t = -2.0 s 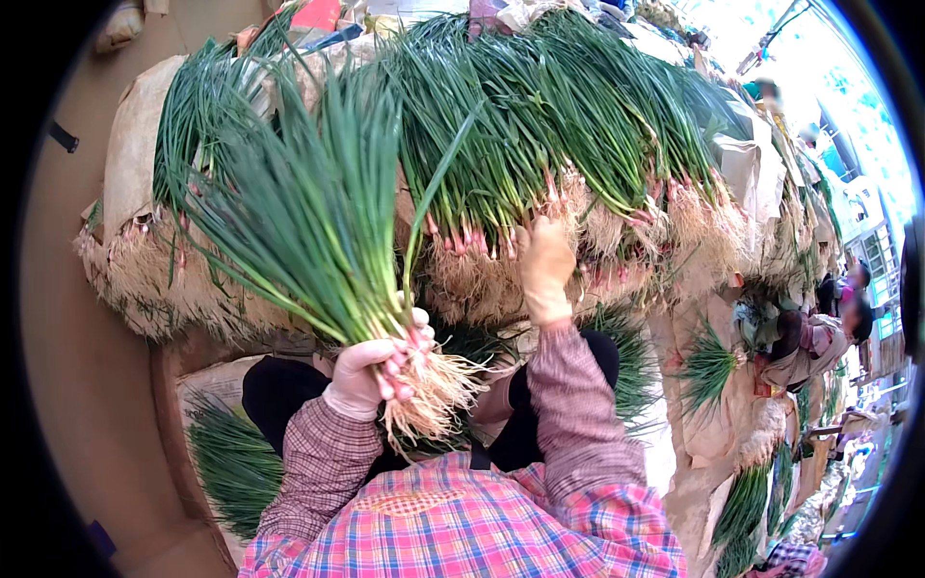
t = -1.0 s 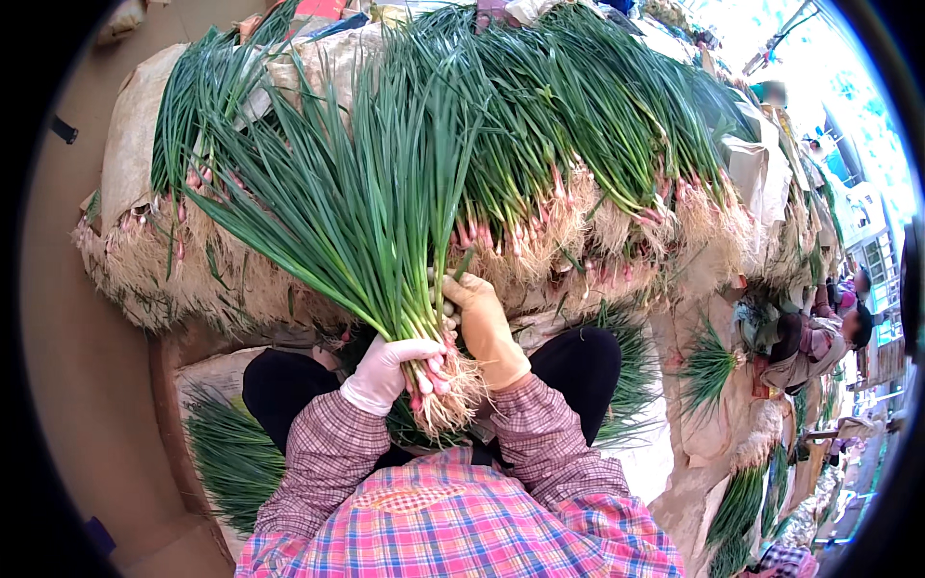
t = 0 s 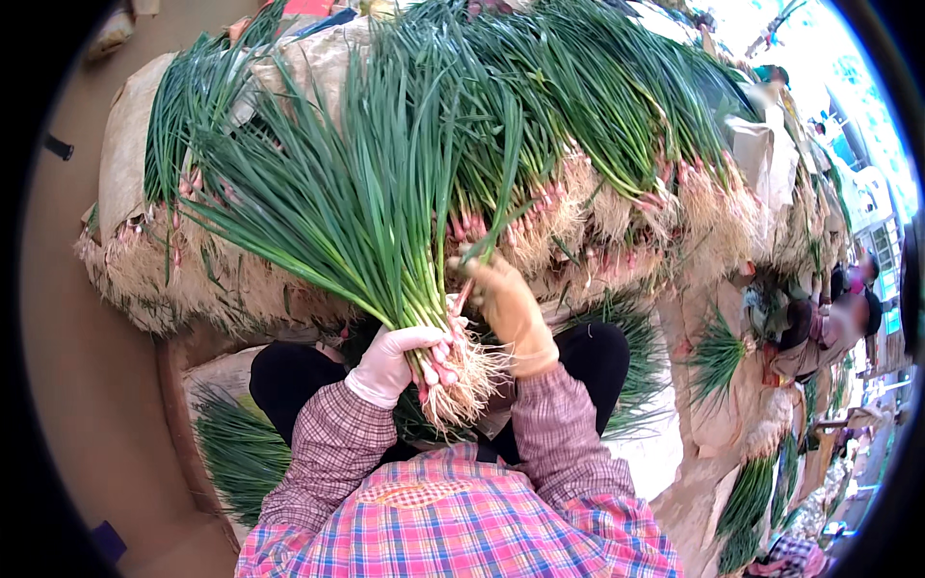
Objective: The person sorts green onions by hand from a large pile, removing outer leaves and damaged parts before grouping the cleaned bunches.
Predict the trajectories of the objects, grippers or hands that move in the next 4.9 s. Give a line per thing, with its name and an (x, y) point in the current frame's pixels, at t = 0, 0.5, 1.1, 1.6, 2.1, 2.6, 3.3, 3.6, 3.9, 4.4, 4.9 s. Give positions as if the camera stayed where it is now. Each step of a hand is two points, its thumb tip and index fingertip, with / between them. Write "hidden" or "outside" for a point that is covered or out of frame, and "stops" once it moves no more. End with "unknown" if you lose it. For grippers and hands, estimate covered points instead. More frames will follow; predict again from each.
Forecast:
bunch of green onions: (379, 253) (382, 253) (389, 254) (349, 255) (388, 245) (378, 247) (388, 251) (387, 250) (380, 249) (383, 254) (390, 243)
single green onion: (499, 220) (489, 226) (484, 226) (439, 222) hidden hidden hidden hidden hidden hidden hidden
left hand: (435, 336)/(452, 312) (440, 344)/(452, 315) (447, 346)/(459, 336) (401, 342)/(421, 295) (442, 331)/(462, 305) (427, 339)/(449, 305) (439, 338)/(461, 305) (435, 343)/(457, 311) (440, 340)/(460, 311) stops
right hand: (471, 260)/(465, 249) (464, 268)/(461, 260) (461, 274)/(460, 263) (451, 321)/(450, 312) (477, 290)/(481, 285) (457, 280)/(458, 280) (472, 258)/(468, 268) (465, 302)/(466, 291) (443, 144)/(438, 143) (711, 111)/(698, 102) (556, 263)/(546, 261)

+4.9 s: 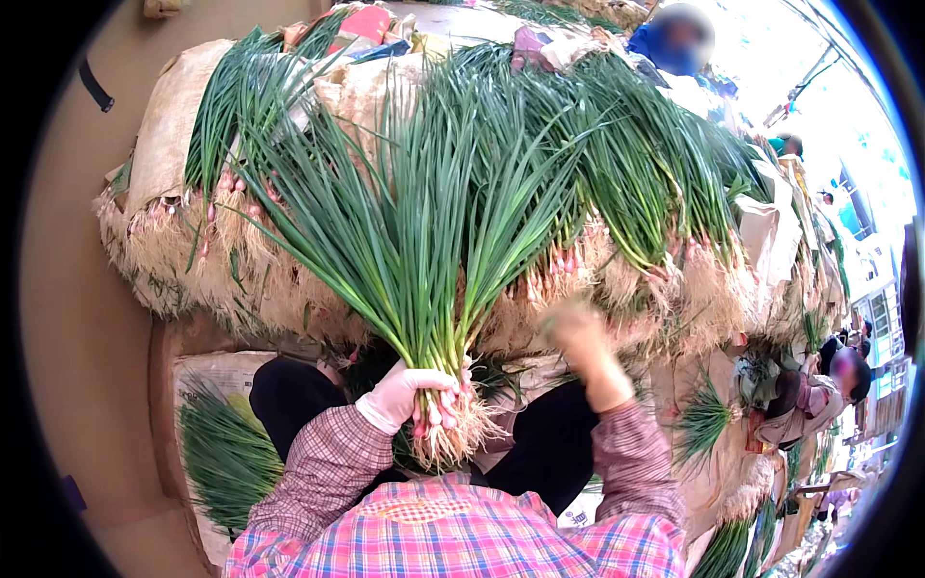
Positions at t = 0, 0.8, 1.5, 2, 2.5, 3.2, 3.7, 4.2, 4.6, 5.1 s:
single green onion: hidden hidden (558, 211) (496, 271) (494, 276) hidden hidden hidden hidden hidden
single green onion: hidden hidden hidden hidden hidden (560, 251) (501, 267) (492, 280) (493, 268) (494, 269)
left hand: (446, 384)/(466, 360) (439, 368)/(469, 322) (443, 364)/(463, 319) (449, 368)/(460, 337) (447, 376)/(462, 357) (431, 363)/(464, 328) (443, 376)/(465, 351) (436, 375)/(464, 347) (424, 366)/(459, 346) (421, 365)/(457, 339)
right hand: (559, 320)/(549, 317) (561, 276)/(558, 275) (558, 255)/(564, 254) (478, 309)/(473, 301) (480, 310)/(468, 306) (549, 290)/(539, 299) (481, 299)/(473, 296) (494, 297)/(489, 303) (481, 306)/(462, 300) (472, 333)/(473, 336)

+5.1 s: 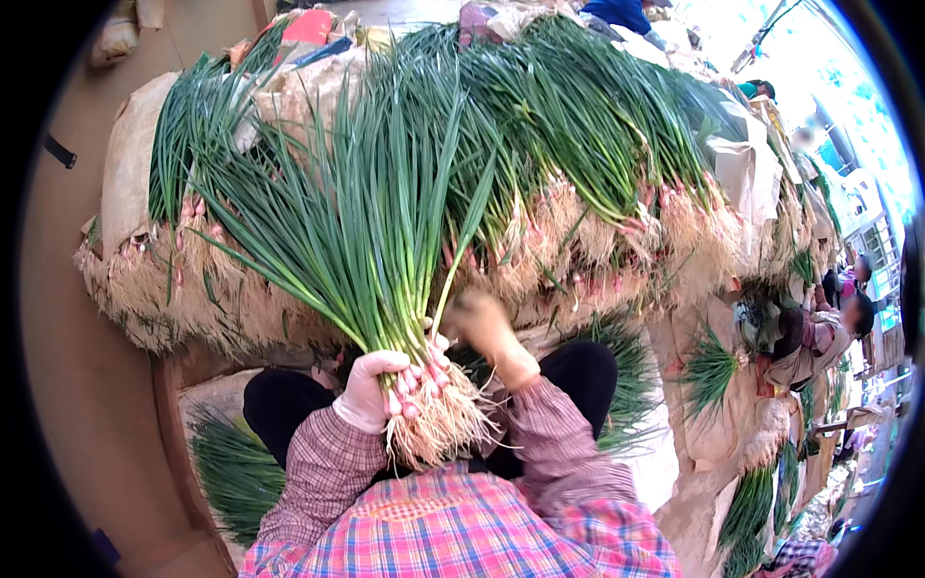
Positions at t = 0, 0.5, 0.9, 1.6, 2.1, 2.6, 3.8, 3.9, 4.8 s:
bunch of green onions: (364, 272) (369, 270) (386, 275) (346, 273) (337, 270) (332, 275) (297, 271) (306, 275) (351, 274)
single green onion: hidden (484, 230) (469, 253) hidden hidden hidden hidden hidden hidden
single green onion: hidden hidden hidden hidden (516, 178) (497, 255) (599, 288) (556, 275) hidden
left hand: (401, 355)/(436, 323) (413, 359)/(451, 327) (425, 370)/(450, 333) (384, 349)/(422, 319) (377, 346)/(409, 305) (376, 348)/(410, 304) (305, 350)/(359, 314) (324, 349)/(375, 318) (379, 345)/(424, 319)
right hand: (455, 314)/(456, 317) (478, 272)/(479, 272) (482, 282)/(473, 284) (540, 201)/(544, 206) (513, 208)/(521, 207) (502, 301)/(504, 295) (563, 343)/(548, 335) (520, 314)/(507, 306) (481, 301)/(476, 298)

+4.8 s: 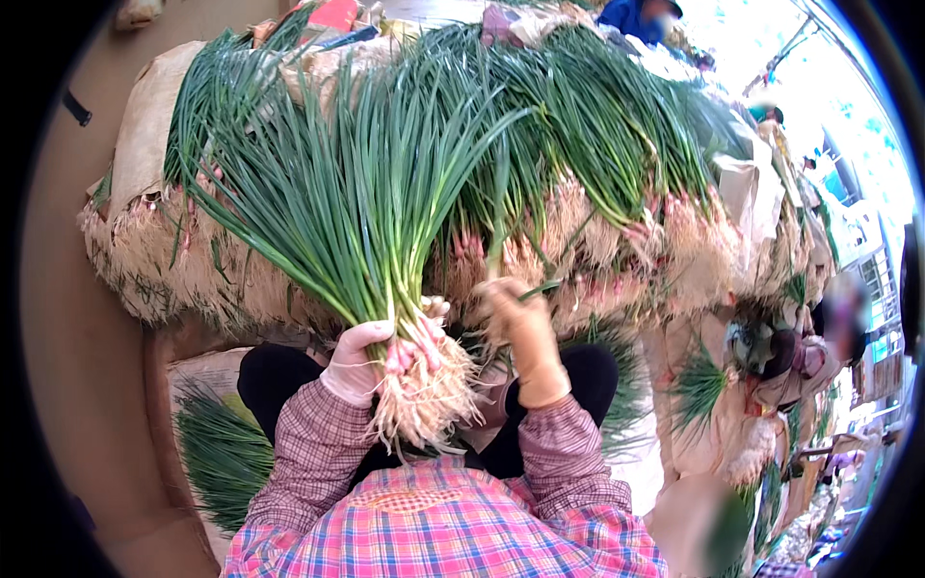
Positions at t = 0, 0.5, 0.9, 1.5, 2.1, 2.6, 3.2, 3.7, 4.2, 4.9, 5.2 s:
bunch of green onions: (361, 251) (373, 250) (374, 251) (371, 249) (384, 247) (393, 255) (367, 248) (381, 250) (360, 250) (365, 246) (371, 238)
single green onion: (497, 238) (445, 250) (452, 249) hidden hidden hidden hidden hidden hidden hidden hidden
single green onion: hidden hidden hidden hidden (535, 207) (475, 248) hidden hidden hidden hidden hidden
single green onion: hidden hidden hidden hidden hidden hidden (518, 190) (622, 220) (545, 238) (508, 316) (664, 366)
left hand: (384, 322)/(429, 303) (388, 324)/(431, 308) (392, 326)/(436, 318) (397, 328)/(441, 296) (403, 326)/(444, 301) (424, 330)/(454, 319) (385, 330)/(428, 288) (404, 332)/(440, 294) (376, 334)/(422, 291) (381, 329)/(424, 289) (381, 323)/(425, 281)
right hand: (485, 290)/(480, 287) (454, 263)/(439, 273) (451, 276)/(435, 285) (544, 217)/(544, 221) (538, 225)/(542, 221) (462, 280)/(467, 285) (520, 226)/(527, 225) (630, 270)/(618, 271) (533, 271)/(533, 259) (522, 376)/(514, 366) (635, 398)/(638, 388)

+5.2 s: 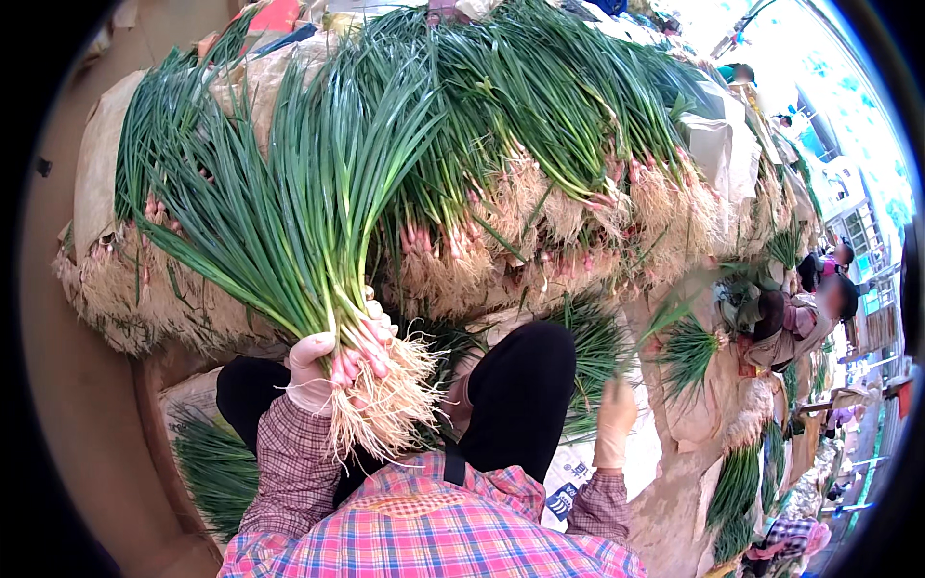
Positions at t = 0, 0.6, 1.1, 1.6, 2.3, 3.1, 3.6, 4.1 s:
bunch of green onions: (303, 251) (304, 259) (309, 259) (319, 256) (304, 253) (327, 256) (325, 254) (315, 236)
single green onion: hidden (521, 155) (388, 232) (408, 229) hidden hidden hidden hidden
single green onion: hidden hidden hidden hidden (448, 174) (418, 227) (417, 241) hidden
left hand: (323, 339)/(367, 286) (336, 342)/(375, 289) (339, 334)/(382, 298) (353, 334)/(392, 308) (322, 337)/(384, 290) (367, 327)/(402, 304) (354, 332)/(402, 305) (312, 302)/(359, 270)
right hand: (616, 375)/(618, 365) (521, 189)/(508, 193) (391, 256)/(375, 252) (404, 244)/(400, 239) (462, 199)/(465, 198) (419, 260)/(408, 254) (426, 326)/(414, 326) (376, 263)/(360, 258)

